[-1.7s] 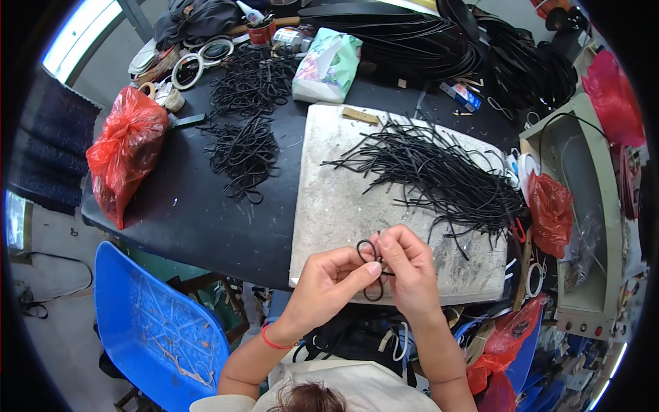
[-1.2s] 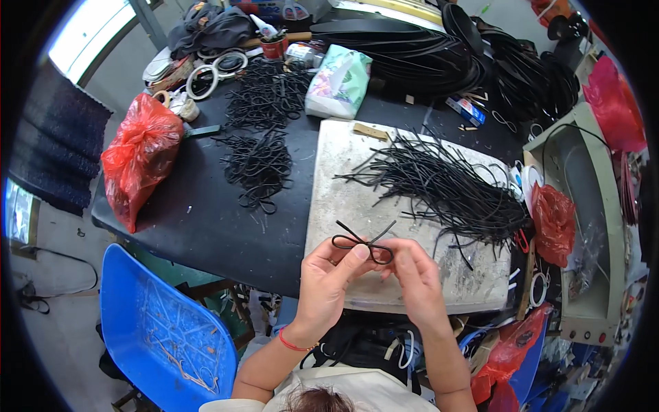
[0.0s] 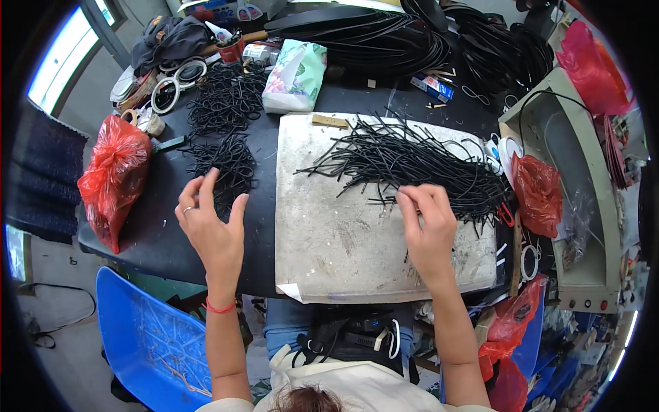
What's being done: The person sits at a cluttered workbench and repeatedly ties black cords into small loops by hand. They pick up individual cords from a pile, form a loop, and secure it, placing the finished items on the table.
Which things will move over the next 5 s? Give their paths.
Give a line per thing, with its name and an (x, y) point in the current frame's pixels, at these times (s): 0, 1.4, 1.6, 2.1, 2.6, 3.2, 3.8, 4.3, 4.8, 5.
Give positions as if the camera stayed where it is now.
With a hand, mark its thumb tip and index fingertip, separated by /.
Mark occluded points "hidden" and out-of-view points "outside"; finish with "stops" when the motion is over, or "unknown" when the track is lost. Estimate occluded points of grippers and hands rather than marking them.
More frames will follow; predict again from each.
black cord: hidden (361, 197) (316, 196) (320, 217) (326, 235) (351, 275) (332, 250) (338, 249) (335, 263) (347, 268)
left hand: (242, 198)/(225, 177) (331, 236)/(338, 235) (333, 235)/(341, 232) (323, 233)/(331, 230) (322, 241)/(329, 242) (332, 274)/(336, 262) (324, 256)/(328, 242) (333, 256)/(331, 243) (339, 270)/(325, 239) (344, 281)/(335, 239)
right hand: (399, 201)/(404, 190) (401, 180)/(398, 157) (365, 214)/(352, 191) (343, 238)/(335, 223) (347, 240)/(343, 231) (364, 241)/(358, 231) (342, 275)/(333, 266) (344, 260)/(350, 259) (344, 261)/(344, 242) (349, 247)/(349, 246)

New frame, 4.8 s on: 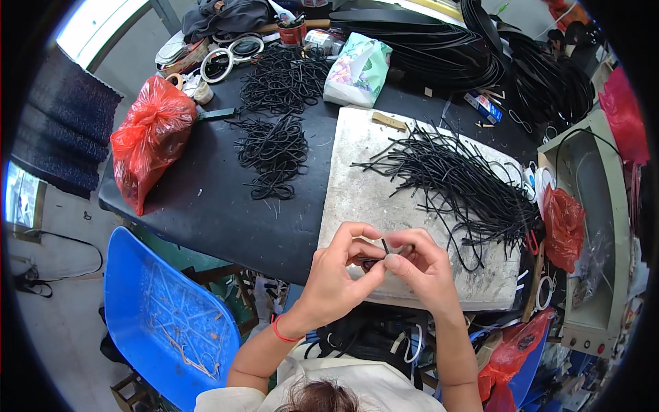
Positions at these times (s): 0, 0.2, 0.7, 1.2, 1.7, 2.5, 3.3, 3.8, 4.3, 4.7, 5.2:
black cord: (379, 259) (390, 266) (394, 268) (393, 265) (389, 253) (380, 237) (392, 258) (394, 258) (397, 260) (391, 253) (383, 256)
left hand: (382, 267)/(374, 234) (385, 278)/(383, 236) (391, 275)/(390, 271) (388, 276)/(388, 271) (384, 263)/(389, 260) (372, 235)/(381, 227) (389, 261)/(396, 258) (388, 263)/(390, 258) (392, 269)/(393, 262) (380, 261)/(380, 254) (366, 242)/(381, 248)
right hand: (388, 259)/(390, 240) (396, 246)/(394, 244) (402, 248)/(398, 250) (399, 246)/(399, 258) (405, 241)/(401, 249) (379, 266)/(372, 263) (419, 225)/(394, 234) (404, 245)/(404, 254) (405, 241)/(407, 254) (393, 247)/(399, 253) (418, 242)/(392, 250)

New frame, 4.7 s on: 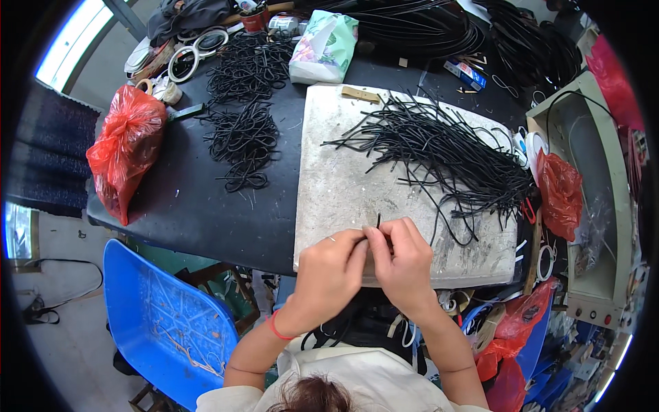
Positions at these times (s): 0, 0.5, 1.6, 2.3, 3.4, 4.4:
black cord: hidden hidden (394, 196) (334, 215) (360, 228) (371, 255)
left hand: (362, 244)/(362, 236) (343, 226)/(362, 230) (356, 236)/(366, 230) (330, 203)/(343, 209) (354, 236)/(360, 221) (368, 260)/(364, 240)
right hand: (373, 228)/(381, 234) (400, 220)/(374, 231) (437, 204)/(444, 183) (396, 236)/(391, 216) (377, 264)/(366, 243) (371, 236)/(375, 233)

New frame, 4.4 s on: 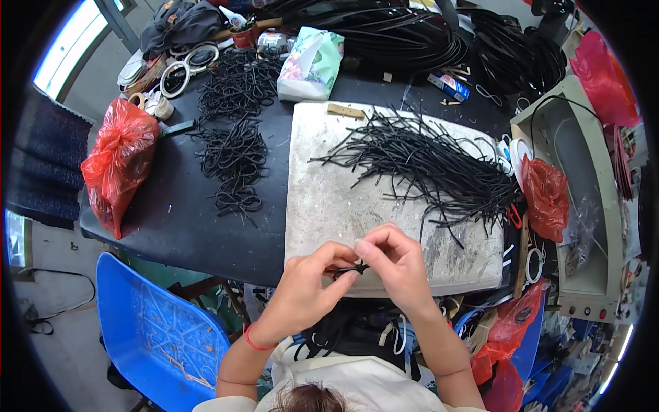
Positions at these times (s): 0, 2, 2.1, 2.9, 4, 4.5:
black cord: (359, 268) (364, 257) (365, 257) (357, 245) stops
left hand: (356, 273)/(352, 254) (361, 267)/(358, 259) (360, 265)/(357, 257) (356, 246)/(359, 232) (351, 247)/(356, 235) (352, 251)/(357, 238)
right hand: (359, 250)/(362, 247) (366, 243)/(376, 255) (366, 240)/(374, 253) (381, 235)/(378, 237) (377, 236)/(371, 236) (374, 243)/(370, 243)

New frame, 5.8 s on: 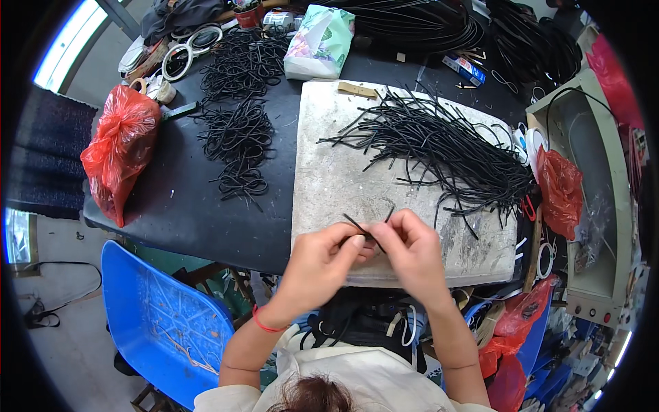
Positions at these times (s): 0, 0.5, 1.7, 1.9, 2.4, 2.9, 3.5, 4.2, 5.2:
black cord: (369, 236) (345, 227) hidden hidden hidden hidden hidden hidden hidden
black cord: hidden hidden (353, 207) (355, 208) (339, 207) (360, 221) (369, 230) (357, 222) (356, 235)
left hand: (360, 240)/(366, 229) (334, 222)/(340, 218) (352, 212)/(359, 204) (352, 215)/(362, 205) (332, 201)/(341, 198) (355, 221)/(366, 219) (361, 237)/(369, 213) (355, 231)/(357, 212) (360, 243)/(349, 222)
right hand: (384, 223)/(384, 232) (404, 213)/(389, 214) (378, 226)/(368, 201) (376, 226)/(371, 205) (380, 236)/(375, 218) (378, 231)/(375, 217) (393, 219)/(388, 208) (367, 243)/(365, 235) (362, 230)/(365, 216)

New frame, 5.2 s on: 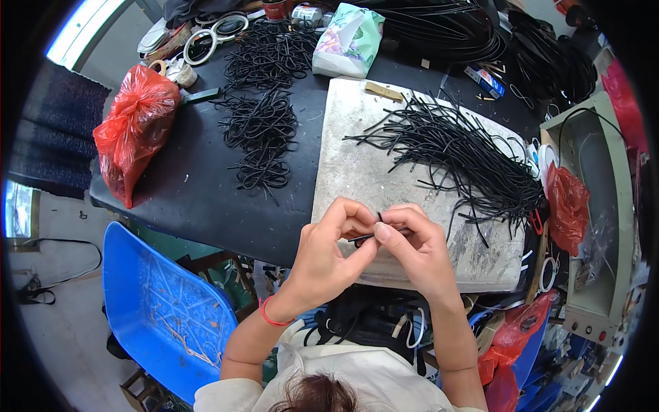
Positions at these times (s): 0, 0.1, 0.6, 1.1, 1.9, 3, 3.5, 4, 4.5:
black cord: (375, 234) (384, 243) (390, 246) (389, 251) (382, 243) (379, 227) (380, 238) (373, 223) (389, 246)
left hand: (378, 242)/(369, 221) (379, 251)/(373, 228) (384, 258)/(385, 244) (383, 258)/(381, 256) (374, 249)/(380, 249) (369, 231)/(372, 224) (380, 240)/(389, 239) (371, 231)/(382, 224) (387, 249)/(388, 250)
right hand: (381, 229)/(385, 216) (390, 223)/(389, 221) (396, 222)/(394, 226) (395, 237)/(398, 246) (395, 232)/(391, 244) (385, 243)/(380, 236) (393, 232)/(385, 223) (415, 214)/(398, 206) (396, 234)/(395, 238)

